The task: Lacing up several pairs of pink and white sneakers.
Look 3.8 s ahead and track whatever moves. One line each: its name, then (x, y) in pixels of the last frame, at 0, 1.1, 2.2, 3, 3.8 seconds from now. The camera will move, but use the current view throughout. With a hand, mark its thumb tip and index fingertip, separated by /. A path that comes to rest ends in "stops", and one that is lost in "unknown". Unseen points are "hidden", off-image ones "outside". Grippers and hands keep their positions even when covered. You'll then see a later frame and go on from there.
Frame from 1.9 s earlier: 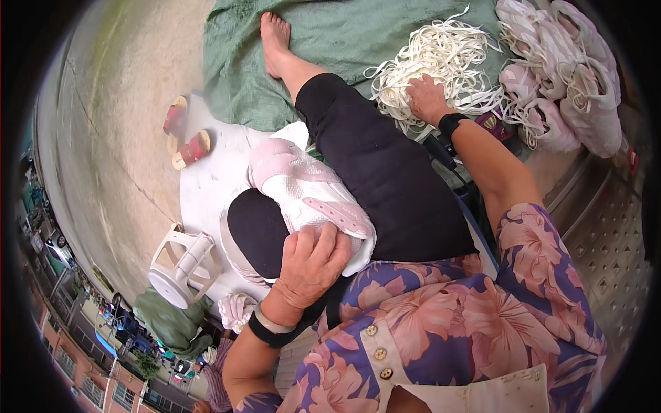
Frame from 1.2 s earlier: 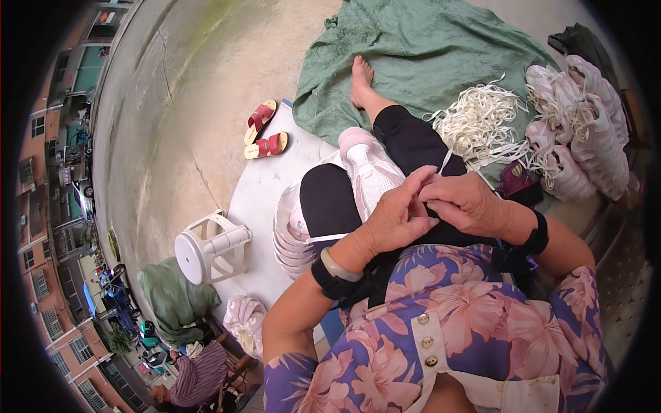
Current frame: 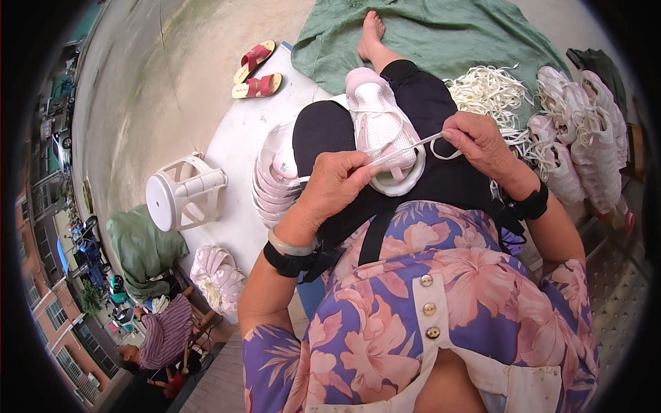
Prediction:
white shoelace: (407, 149) (397, 138) (385, 121) (381, 111) (376, 112)
left hand: (375, 169)/(375, 172) (381, 161)/(378, 160) (376, 127)/(370, 121) (371, 115)/(363, 113) (371, 116)/(361, 114)
right hand: (447, 139)/(449, 137) (416, 126)/(412, 109) (403, 123)/(400, 120) (394, 104)/(396, 104) (391, 103)/(395, 106)

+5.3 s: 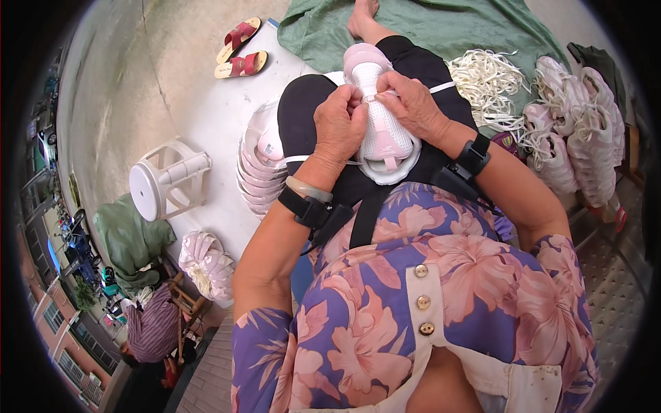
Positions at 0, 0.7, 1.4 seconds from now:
white shoelace: (370, 97) (372, 96) (352, 101)
left hand: (361, 107)/(358, 99) (366, 98)/(360, 94) (196, 165)/(198, 173)
right hand: (380, 98)/(385, 96) (378, 90)/(380, 91) (415, 92)/(407, 77)

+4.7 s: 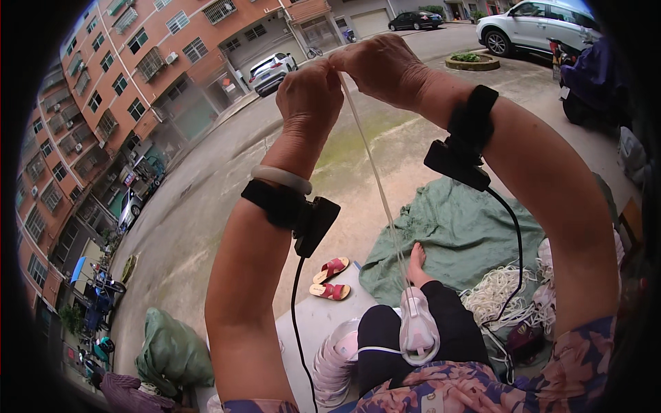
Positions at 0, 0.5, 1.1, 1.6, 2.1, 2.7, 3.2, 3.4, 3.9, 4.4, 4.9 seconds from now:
white shoelace: (403, 274) (410, 309) (413, 314) stops
left hand: (333, 66)/(330, 70) (345, 307)/(343, 313) (403, 315)/(402, 320) (402, 315)/(401, 318) (402, 314)/(400, 319) (406, 314)/(399, 316) (411, 324)/(403, 317) (409, 325)/(401, 322) (405, 324)/(402, 321) (403, 326)/(400, 324) (400, 325)/(404, 320)
right hand: (347, 64)/(334, 61) (456, 269)/(458, 272) (426, 306)/(427, 310) (425, 308)/(426, 309) (425, 311)/(427, 308) (422, 324)/(432, 308) (423, 323)/(425, 312) (422, 318)/(432, 303) (412, 321)/(419, 297) stops

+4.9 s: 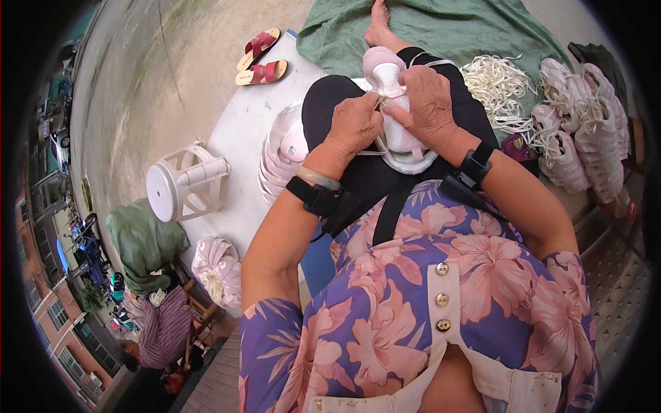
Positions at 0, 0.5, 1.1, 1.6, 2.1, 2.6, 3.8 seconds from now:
white shoelace: (387, 96) (379, 92) (408, 98) (397, 98) (398, 105) (397, 102) (403, 95)
left hand: (373, 112)/(378, 103) (377, 107)/(380, 99) (383, 102)/(380, 80) (364, 89)/(363, 89) (364, 90)/(363, 86) (371, 93)/(366, 90) (402, 99)/(368, 61)
right hand: (394, 105)/(401, 74) (387, 105)/(393, 105) (533, 194)/(537, 202) (439, 127)/(433, 112) (509, 184)/(501, 170) (496, 172)/(498, 169) (417, 109)/(419, 91)

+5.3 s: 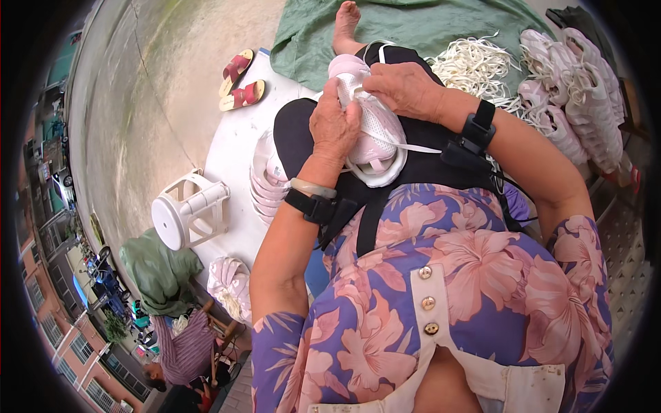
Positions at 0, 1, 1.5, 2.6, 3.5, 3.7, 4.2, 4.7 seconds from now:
left hand: (351, 101)/(335, 81) (371, 113)/(333, 83) (367, 114)/(336, 81) (369, 96)/(364, 93) (243, 250)/(239, 253) (257, 198)/(252, 200) (343, 128)/(333, 123) (322, 197)/(318, 202)
right hand: (374, 95)/(370, 90) (368, 104)/(380, 95) (377, 114)/(385, 98) (379, 94)/(376, 99) (381, 103)/(377, 94) (382, 74)/(369, 62) (373, 76)/(369, 71) (373, 88)/(370, 85)

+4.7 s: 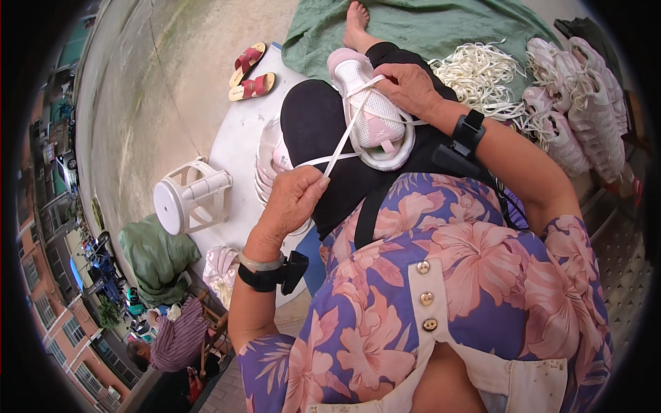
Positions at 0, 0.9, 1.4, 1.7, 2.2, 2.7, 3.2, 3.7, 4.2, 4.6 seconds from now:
white shoelace: (365, 95) (363, 98) (355, 102) (355, 100) (384, 258) (354, 101) hidden hidden (203, 99) (182, 113)
left hand: (324, 182)/(320, 187) (259, 217)/(253, 205) (234, 227)/(236, 229) (175, 235)/(189, 247) outside/(321, 398) (361, 284)/(399, 237) unknown
right hand: (381, 80)/(378, 79) (471, 96)/(478, 94) (430, 177)/(435, 171) (440, 151)/(444, 146) (354, 210)/(386, 205) (418, 133)/(401, 114) unknown

